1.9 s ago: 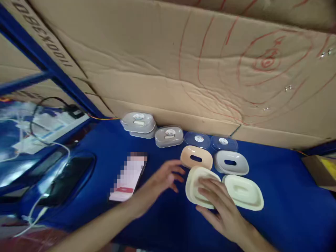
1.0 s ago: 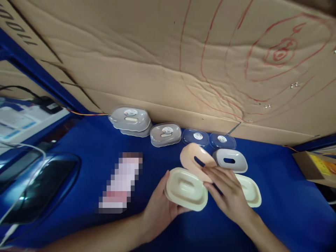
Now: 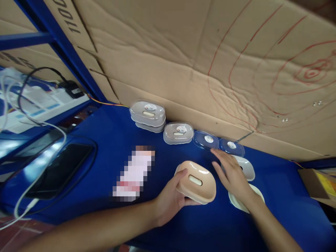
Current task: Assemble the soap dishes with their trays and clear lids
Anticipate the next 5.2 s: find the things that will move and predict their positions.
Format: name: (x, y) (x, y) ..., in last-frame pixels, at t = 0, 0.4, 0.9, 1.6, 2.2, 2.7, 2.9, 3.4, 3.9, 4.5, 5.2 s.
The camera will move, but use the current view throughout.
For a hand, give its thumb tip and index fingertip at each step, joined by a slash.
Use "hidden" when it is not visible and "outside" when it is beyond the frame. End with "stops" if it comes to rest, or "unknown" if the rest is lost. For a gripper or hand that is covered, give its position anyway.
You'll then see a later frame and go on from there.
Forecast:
peach slotted soap tray: (195, 181) (195, 180) (197, 181) (209, 154) (206, 141) stops
light grey slotted soap tray: (245, 168) (245, 168) (245, 168) (245, 168) (245, 168) (245, 168) (245, 168) (233, 166) (205, 182) (204, 180) (202, 179)
cream soap dish base: (247, 198) (247, 198) (247, 198) (247, 198) (247, 198) (222, 191) (202, 188) (196, 176) (190, 169) (201, 182) (200, 180)
clear lid with sticker: (206, 140) (206, 154) (199, 179) (210, 151) (208, 138) stops
clear lid with sticker: (232, 147) (232, 147) (232, 147) (232, 147) (232, 147) (232, 147) (232, 147) (232, 147) (232, 147) (232, 147) (230, 163)
left hand: (187, 169)/(198, 170) (184, 165)/(196, 168) (183, 163)/(206, 173) (184, 165)/(195, 168) (190, 174)/(203, 180) (193, 178)/(200, 175) (195, 173)/(211, 183) (185, 163)/(197, 164) (190, 170)/(204, 174) (191, 170)/(201, 172) (189, 168)/(201, 170)
right hand: (214, 165)/(209, 150) (206, 165)/(210, 149) (208, 198)/(206, 175) (211, 165)/(212, 148) (228, 171)/(226, 160) (217, 206)/(206, 198) (199, 216)/(192, 204) (226, 175)/(226, 164) (199, 199)/(193, 185) (225, 165)/(230, 150) (228, 168)/(232, 154)

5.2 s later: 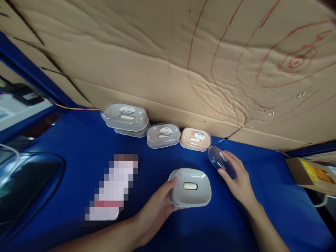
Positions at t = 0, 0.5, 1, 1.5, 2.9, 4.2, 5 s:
light grey slotted soap tray: (190, 188) (190, 185) (189, 183) (191, 184) (240, 159) stops
taupe grey slotted soap tray: (163, 137) (163, 137) (163, 137) (163, 137) (163, 137) (175, 161) (183, 196)
clear lid with sticker: (221, 162) (194, 184) (192, 183) (192, 182) (237, 152) stops
large clear lid with sticker: (164, 133) (164, 133) (164, 133) (164, 133) (164, 133) (173, 154) (172, 153)
left hand: (177, 176)/(191, 175) (178, 177)/(194, 175) (176, 175)/(194, 174) (177, 175)/(192, 173) (151, 150)/(155, 135) (172, 167)/(175, 157) (171, 163)/(174, 150)
right hand: (220, 168)/(222, 153) (194, 205)/(196, 177) (192, 204)/(195, 177) (197, 195)/(196, 176) (218, 168)/(214, 158) (204, 177)/(200, 165) (192, 201)/(187, 181)

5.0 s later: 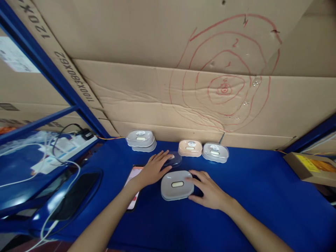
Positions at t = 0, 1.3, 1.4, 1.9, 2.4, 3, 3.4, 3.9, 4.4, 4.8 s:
peach slotted soap tray: (190, 149) (190, 149) (190, 149) (190, 149) (189, 156) (189, 160) (188, 185) (188, 179) (190, 168) (203, 172)
taupe grey slotted soap tray: (177, 185) (172, 179) (172, 180) (171, 173) (163, 170) stops
cream soap dish base: hidden hidden hidden hidden hidden hidden (186, 183) (187, 176) (186, 180) (201, 217)
large cream soap dish base: (177, 185) (174, 206) (174, 208) (159, 195) stops
clear lid with sticker: (191, 146) (191, 146) (191, 146) (191, 146) (191, 154) (192, 156) (193, 153) (189, 154) stops
left hand: (171, 166)/(173, 157) (170, 191)/(177, 175) (170, 192)/(177, 176) (171, 204)/(179, 179) (180, 182)/(181, 172) (180, 173)/(174, 151) (184, 190)/(184, 163) (186, 187)/(181, 161) (185, 185)/(176, 156) (195, 248)/(202, 210)
right hand: (191, 199)/(185, 180) (186, 234)/(178, 196) (184, 237)/(178, 197) (189, 175)/(186, 166) (190, 165)/(188, 155) (189, 169)/(190, 150) (192, 162)/(191, 148) (191, 161)/(186, 148) (194, 171)/(187, 155) (206, 187)/(197, 168)

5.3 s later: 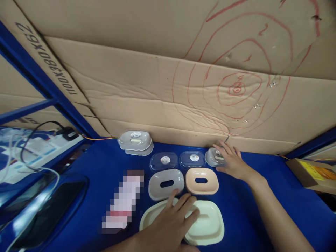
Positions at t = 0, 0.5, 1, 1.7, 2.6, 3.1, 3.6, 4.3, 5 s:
light grey slotted soap tray: (216, 157) (212, 160) (198, 190) (200, 191) (237, 175) (227, 182) (228, 176) stops
cream soap dish base: hidden hidden (198, 188) (200, 190) (205, 213) (211, 227) (209, 218) (243, 222) (235, 209)
large cream soap dish base: (156, 217) (156, 217) (156, 217) (156, 217) (156, 217) (156, 217) (156, 217) (156, 217) (164, 209)
clear lid with sticker: (217, 155) (213, 156) (203, 174) (217, 159) (216, 157) stops
left hand: outside/(200, 214) (193, 210)/(190, 179) (194, 204)/(185, 174) (191, 205)/(188, 173) (199, 238)/(197, 188) outside/(206, 203) outside/(205, 199) (202, 250)/(208, 216) (173, 225)/(183, 207)
right hand: (215, 167)/(212, 147) (214, 175)/(213, 147) (207, 189)/(200, 156) (215, 168)/(212, 149) (243, 189)/(229, 165) (230, 196)/(220, 166) (218, 238)/(198, 197) (245, 236)/(230, 214) (238, 224)/(229, 210)

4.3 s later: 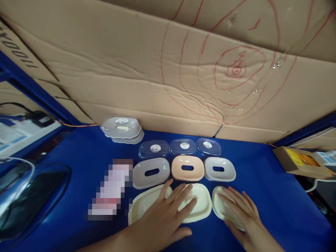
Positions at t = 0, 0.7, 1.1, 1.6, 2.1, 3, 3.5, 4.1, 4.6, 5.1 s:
taupe grey slotted soap tray: (151, 173) (151, 173) (151, 173) (151, 173) (151, 173) (156, 161) (154, 160) (157, 187) (163, 196) (177, 178)
cream soap dish base: (193, 202) (193, 202) (191, 200) (192, 192) (192, 184) stops
cream soap dish base: (229, 205) (223, 194) (228, 192) (228, 192) (226, 189) (222, 181) stops
large cream soap dish base: (148, 206) (152, 198) (153, 200) (152, 196) (154, 194) (155, 191) (155, 191) (161, 205) (167, 218) (181, 186)
left hand: (190, 231)/(197, 201) (162, 210)/(173, 194) (160, 212)/(173, 198) (159, 210)/(171, 196) (158, 196)/(163, 174) (158, 174)/(160, 155) (155, 177)/(154, 153) (150, 216)/(161, 178) (149, 229)/(171, 179) (166, 192)/(168, 162)
right hand: (230, 216)/(218, 198) (224, 206)/(217, 195) (204, 220)/(194, 210) (206, 211)/(196, 197) (217, 194)/(213, 177) (176, 216)/(170, 203) (179, 211)/(171, 201) (186, 207)/(178, 206) (181, 220)/(177, 205) (200, 201)/(198, 188)

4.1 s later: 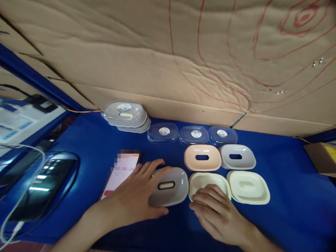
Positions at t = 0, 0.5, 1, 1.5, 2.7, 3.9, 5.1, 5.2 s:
taupe grey slotted soap tray: (167, 186) (174, 201) (194, 189) (177, 184) (178, 181) (182, 183) (163, 138) (162, 138)
cream soap dish base: (209, 187) (209, 187) (209, 187) (209, 187) (209, 187) (209, 187) (207, 193) (206, 192)
large cream soap dish base: (171, 204) (178, 219) (195, 188) (181, 181) hidden hidden hidden hidden
large clear lid with sticker: (163, 132) (163, 132) (163, 132) (163, 132) (183, 176) (184, 174) (164, 135) (163, 134)
left hand: (160, 211)/(171, 171) (160, 228)/(182, 176) (178, 200)/(179, 157) (167, 166)/(174, 165) (162, 162)/(172, 161) (166, 160)/(181, 169) (147, 146)/(151, 141) (148, 148)/(148, 139)
right hand: (199, 209)/(191, 208) (193, 220)/(189, 206) (217, 206)/(216, 193) (198, 180)/(192, 156) (192, 198)/(190, 170) (200, 191)/(200, 174) (197, 191)/(192, 188) (196, 194)/(193, 193)

